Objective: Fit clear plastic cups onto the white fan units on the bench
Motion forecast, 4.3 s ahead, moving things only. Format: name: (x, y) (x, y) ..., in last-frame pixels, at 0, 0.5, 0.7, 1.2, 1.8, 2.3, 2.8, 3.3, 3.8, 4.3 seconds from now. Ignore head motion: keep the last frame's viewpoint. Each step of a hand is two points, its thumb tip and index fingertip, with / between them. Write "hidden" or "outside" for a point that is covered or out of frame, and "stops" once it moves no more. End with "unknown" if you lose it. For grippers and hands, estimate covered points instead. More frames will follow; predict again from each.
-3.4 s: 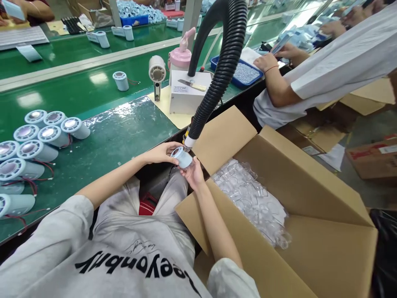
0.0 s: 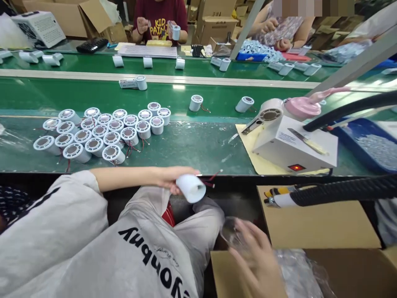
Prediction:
pale blue-white fan unit: hidden (197, 205) (192, 203) (203, 213) (207, 217) (206, 223) (206, 224) (205, 225) (206, 228) (208, 230)
clear plastic cup: (234, 234) (216, 220) (236, 224) (209, 220) (211, 221) (211, 227) (211, 228) (209, 229) stops
right hand: (238, 245)/(236, 223) (210, 221)/(211, 212) (225, 222)/(227, 204) (218, 217)/(213, 225) (209, 235)/(215, 220) (213, 239)/(219, 221) (222, 233)/(218, 221) (229, 222)/(212, 224) (227, 219)/(200, 235) (212, 247)/(216, 220)

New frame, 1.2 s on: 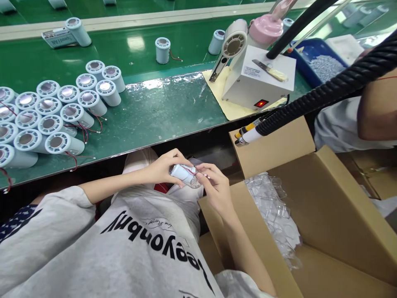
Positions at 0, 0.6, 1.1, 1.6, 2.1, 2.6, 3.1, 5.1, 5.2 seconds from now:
pale blue-white fan unit: (184, 175) (188, 176) (188, 181) (188, 182) (187, 184) (189, 186) (191, 186) (174, 47) (174, 47)
pale blue-white fan unit: (92, 103) (92, 103) (92, 103) (92, 103) (92, 103) (92, 103) (92, 103) (94, 108) (119, 131)
clear plastic cup: (191, 178) (193, 178) (193, 183) (193, 184) (192, 186) (193, 187) (193, 187) (173, 49) (173, 49)
left hand: (187, 188)/(192, 168) (185, 193)/(198, 166) (183, 197)/(202, 171) (181, 199)/(200, 173) (180, 200)/(199, 174) (184, 199)/(200, 177) (181, 203)/(200, 174) (108, 109)/(109, 104) (124, 114)/(132, 128)
right hand: (197, 173)/(194, 181) (192, 190)/(195, 176) (195, 193)/(198, 176) (201, 184)/(197, 176) (205, 174)/(193, 181) (204, 172)/(186, 193) (195, 199)/(195, 176) unknown

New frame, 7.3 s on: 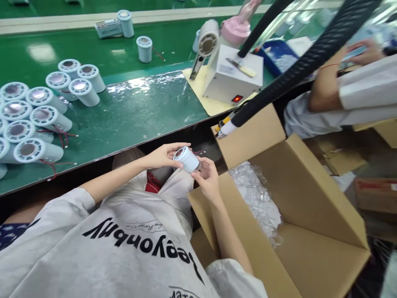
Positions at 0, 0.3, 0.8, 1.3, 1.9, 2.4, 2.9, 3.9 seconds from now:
pale blue-white fan unit: (187, 159) (206, 143) (195, 164) (186, 177) (185, 181) (184, 182) (186, 179) (127, 50)
clear plastic cup: (190, 162) (209, 147) (202, 165) (192, 178) (190, 182) (189, 183) (188, 180) (122, 56)
left hand: (184, 170)/(193, 146) (210, 147)/(214, 134) (186, 179)/(202, 153) (179, 194)/(198, 167) (177, 197)/(198, 169) (177, 197)/(196, 175) (180, 196)/(196, 164) (141, 49)/(116, 41)
right hand: (191, 172)/(197, 160) (209, 154)/(214, 147) (197, 178)/(201, 165) (195, 188)/(197, 172) (201, 174)/(192, 176) (200, 167)/(183, 189) (186, 193)/(189, 172) (233, 175)/(235, 175)

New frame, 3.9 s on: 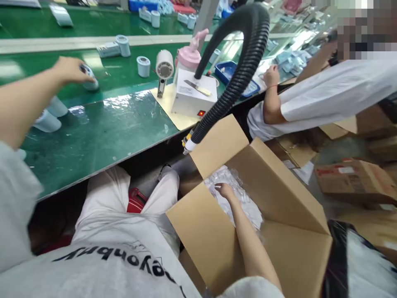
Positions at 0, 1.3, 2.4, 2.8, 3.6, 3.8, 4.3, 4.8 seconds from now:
pale blue-white fan unit: (89, 79) (134, 72) stops
pale blue-white fan unit: (47, 122) (80, 170) (136, 199) (139, 199) (139, 206) (140, 206) (177, 169) (180, 159)
clear plastic cup: (90, 81) (134, 74) stops
clear plastic cup: hidden (204, 189) (147, 199) (148, 198) (148, 204) (149, 204) (180, 172) (181, 163)
left hand: (106, 76)/(81, 69) (94, 158)/(94, 163) (145, 213)/(152, 188) (142, 212)/(152, 182) (137, 222)/(154, 190) (139, 222)/(154, 189) (174, 175)/(179, 159) (181, 162)/(182, 153)
right hand: (213, 183)/(215, 182) (197, 193)/(189, 187) (150, 192)/(154, 202) (148, 208)/(147, 197) (151, 214)/(155, 193) (152, 211)/(155, 193) (187, 174)/(182, 168) (189, 163)/(182, 159)

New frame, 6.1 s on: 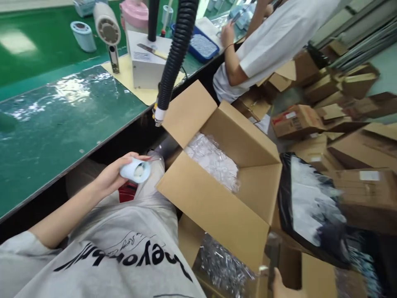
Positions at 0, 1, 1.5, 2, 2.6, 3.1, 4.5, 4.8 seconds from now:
pale blue-white fan unit: (136, 171) (117, 171) (124, 180) (128, 179) (129, 182) (130, 183) (152, 141) (145, 168)
clear plastic cup: hidden (209, 146) (142, 164) (134, 177) (135, 182) (136, 182) (157, 145) (150, 169)
left hand: (137, 162)/(138, 159) (117, 154)/(123, 164) (132, 175)/(134, 173) (133, 194)/(139, 167) (131, 199)/(138, 166) (130, 203)/(138, 167) (152, 149)/(152, 134) (142, 188)/(151, 154)
right hand: (278, 255)/(281, 248) (215, 134)/(207, 144) (148, 172)/(134, 172) (138, 167)/(146, 175) (142, 190)/(139, 175) (143, 190)/(142, 172) (158, 150)/(162, 141) (154, 181)/(154, 169)

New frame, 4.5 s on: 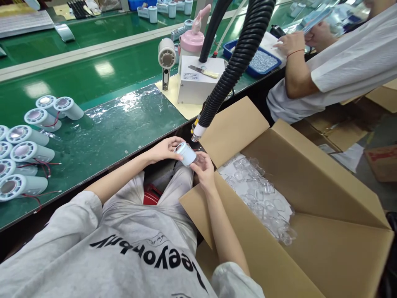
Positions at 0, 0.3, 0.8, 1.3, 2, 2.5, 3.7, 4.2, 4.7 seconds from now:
pale blue-white fan unit: (185, 153) (174, 179) (164, 191) (163, 194) (164, 195) (164, 192) (84, 67) (70, 81) (70, 81)
pale blue-white fan unit: (68, 108) (68, 108) (68, 108) (68, 108) (68, 108) (68, 108) (68, 108) (67, 114) (65, 123)
clear plastic cup: (189, 157) (179, 181) (170, 191) (167, 194) (168, 196) (167, 193) (86, 69) (73, 84) (73, 84)
left hand: (184, 161)/(186, 145) (167, 198)/(183, 166) (158, 210)/(175, 176) (155, 214)/(172, 179) (155, 212)/(171, 185) (158, 206)/(169, 178) (101, 70)/(86, 72) (85, 118)/(87, 109) (63, 102)/(92, 121)
right hand: (190, 163)/(195, 155) (180, 194)/(183, 182) (173, 202)/(176, 183) (174, 189)/(174, 185) (172, 177)/(164, 199) (175, 201)/(164, 199) unknown

